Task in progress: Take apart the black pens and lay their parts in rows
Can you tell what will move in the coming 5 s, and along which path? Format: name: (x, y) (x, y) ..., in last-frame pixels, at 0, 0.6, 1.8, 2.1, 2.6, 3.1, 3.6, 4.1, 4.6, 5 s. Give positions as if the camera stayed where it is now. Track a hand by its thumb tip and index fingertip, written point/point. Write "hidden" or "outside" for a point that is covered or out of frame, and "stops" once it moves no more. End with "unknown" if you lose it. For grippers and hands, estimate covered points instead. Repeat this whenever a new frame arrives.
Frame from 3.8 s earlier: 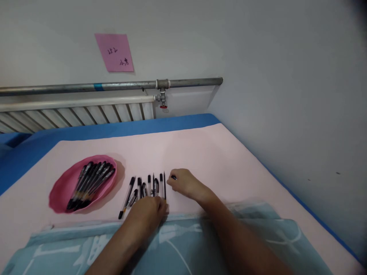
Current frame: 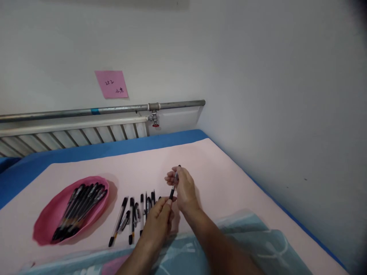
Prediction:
clear pen barrel with black grip: (170, 199) hidden (152, 199) (152, 198) (153, 198) (154, 198) (153, 197) (154, 203) (169, 210) (164, 211)
thin black ink refill: hidden hidden hidden hidden hidden (159, 186) (158, 186) (178, 174) (178, 176) (173, 186)
clear pen cap with black clip: (177, 174) (167, 184) (168, 185) (168, 184) (167, 183) (172, 179) (169, 182) (190, 168) (193, 164) (184, 168)
right hand: (178, 167)/(174, 169) (154, 183)/(160, 187) (154, 182)/(159, 185) (154, 181)/(158, 184) (154, 182)/(159, 186) (160, 176)/(161, 181) (159, 182)/(160, 185) (187, 163)/(188, 166) (186, 163)/(188, 165) (177, 170)/(178, 172)

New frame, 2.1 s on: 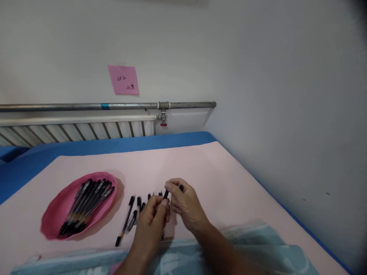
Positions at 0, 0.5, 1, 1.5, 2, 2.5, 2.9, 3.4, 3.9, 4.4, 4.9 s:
clear pen barrel with black grip: (164, 201) (165, 201) (166, 201) (165, 200) (165, 206) (178, 215) (173, 215) (173, 214) (174, 213) (172, 208) (171, 206)
thin black ink refill: hidden hidden (170, 188) (170, 188) (189, 177) (187, 179) (182, 188) (179, 211) (176, 212) (174, 212) (174, 208)
clear pen cap with black clip: (181, 187) (181, 187) (186, 183) (182, 186) (203, 172) (206, 168) (195, 171) (181, 187) (176, 190) (175, 191) (182, 195)
left hand: (169, 199)/(168, 209) (169, 199)/(167, 210) (170, 200)/(168, 210) (169, 197)/(166, 212) (170, 205)/(169, 214) (178, 198)/(177, 206) (165, 195)/(164, 200) (168, 217)/(169, 221) (172, 224)/(173, 229) (171, 223)/(172, 226) (172, 224)/(173, 226)
right hand: (167, 183)/(170, 186) (167, 185)/(171, 188) (174, 178)/(173, 183) (171, 185)/(172, 188) (200, 166)/(201, 169) (197, 166)/(199, 168) (187, 172)/(188, 175) (176, 188)/(177, 191) (173, 191)/(173, 191) (174, 192)/(173, 191) (178, 196)/(178, 197)

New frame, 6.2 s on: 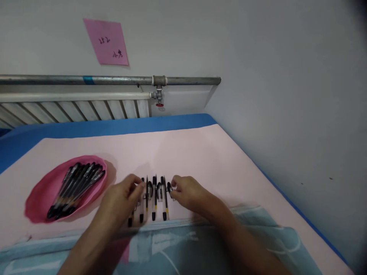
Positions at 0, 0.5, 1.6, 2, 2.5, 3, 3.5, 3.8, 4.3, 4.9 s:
clear pen barrel with black grip: hidden hidden (86, 173) (161, 189) (166, 191) (171, 193) (162, 186) stops
clear pen cap with black clip: hidden hidden (93, 157) (167, 173) (168, 181) (176, 173) (184, 168) (177, 175) (179, 175) (180, 175)
right hand: (174, 190)/(173, 189) (177, 186)/(173, 190) (176, 176)/(175, 181) (169, 167)/(160, 172) (168, 172)/(163, 181) (180, 161)/(171, 169) (172, 169)/(180, 173) (161, 175)/(166, 178) (162, 174)/(169, 177) (163, 173)/(170, 178)

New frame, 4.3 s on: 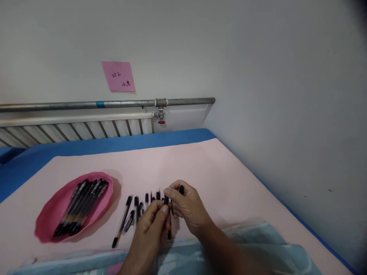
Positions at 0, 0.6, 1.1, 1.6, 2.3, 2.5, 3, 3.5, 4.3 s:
clear pen barrel with black grip: (166, 203) (166, 203) (165, 202) (165, 202) (163, 217) (164, 216) (164, 204) (165, 220) (146, 211)
thin black ink refill: hidden hidden hidden hidden hidden hidden hidden (173, 192) (153, 183)
clear pen cap with black clip: (182, 189) (182, 189) (182, 188) (181, 189) (184, 187) (183, 186) (177, 190) (185, 193) (190, 188)
left hand: (170, 203)/(169, 209) (170, 205)/(169, 209) (169, 204)/(168, 210) (169, 203)/(168, 208) (165, 202)/(170, 211) (164, 203)/(172, 211) (169, 202)/(169, 216) (170, 205)/(174, 212) (152, 193)/(157, 197)
right hand: (166, 189)/(173, 192) (166, 188)/(173, 192) (168, 186)/(164, 186) (166, 185)/(166, 190) (170, 186)/(167, 189) (171, 184)/(167, 188) (165, 188)/(171, 191) (176, 180)/(174, 183) (181, 177)/(183, 180)

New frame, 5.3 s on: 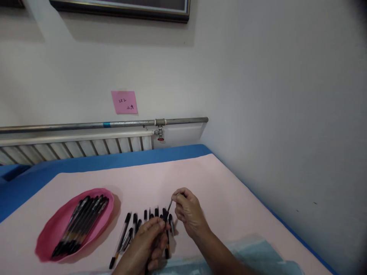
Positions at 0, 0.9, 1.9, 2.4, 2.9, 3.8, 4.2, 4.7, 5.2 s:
clear pen barrel with black grip: (163, 224) (181, 223) (178, 230) (177, 227) stops
thin black ink refill: (170, 205) (196, 209) (181, 226) (181, 226) (179, 226) stops
clear pen cap with black clip: (183, 196) (204, 189) (181, 199) (184, 208) (187, 215) (180, 225) (182, 231) stops
left hand: (166, 216)/(169, 227) (183, 207)/(183, 214) (174, 244)/(176, 247) (179, 248)/(182, 248) (182, 245)/(183, 254) (181, 247)/(184, 251) (163, 244)/(171, 239) (69, 224)/(74, 218) (96, 204)/(92, 208)
right hand: (175, 195)/(178, 195) (198, 190)/(200, 190) (182, 204)/(179, 203) (182, 212)/(181, 213) (181, 221)/(184, 220) (184, 225)/(181, 224) (183, 215)/(177, 220) (181, 211)/(179, 217) (180, 211)/(178, 218)

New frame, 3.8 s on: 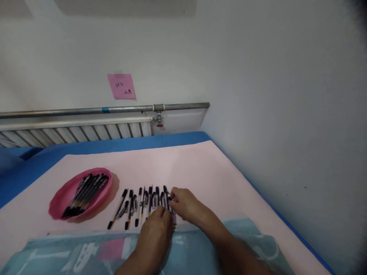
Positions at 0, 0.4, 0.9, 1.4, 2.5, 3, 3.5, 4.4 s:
clear pen barrel with black grip: hidden hidden hidden (78, 198) (162, 185) (172, 193) (168, 193) (160, 193)
clear pen cap with black clip: hidden hidden hidden hidden (170, 172) (177, 182) (182, 184) (174, 191)
left hand: (170, 217)/(173, 221) (152, 212)/(160, 210) (74, 192)/(79, 189) (98, 180)/(95, 184) (169, 180)/(168, 186) (177, 190)/(176, 200) unknown
right hand: (174, 201)/(172, 200) (173, 192)/(168, 196) (172, 188)/(170, 194) (171, 189)/(170, 195) (179, 171)/(173, 176) (177, 172)/(173, 180) (183, 170)/(179, 178) (170, 183)/(169, 186)

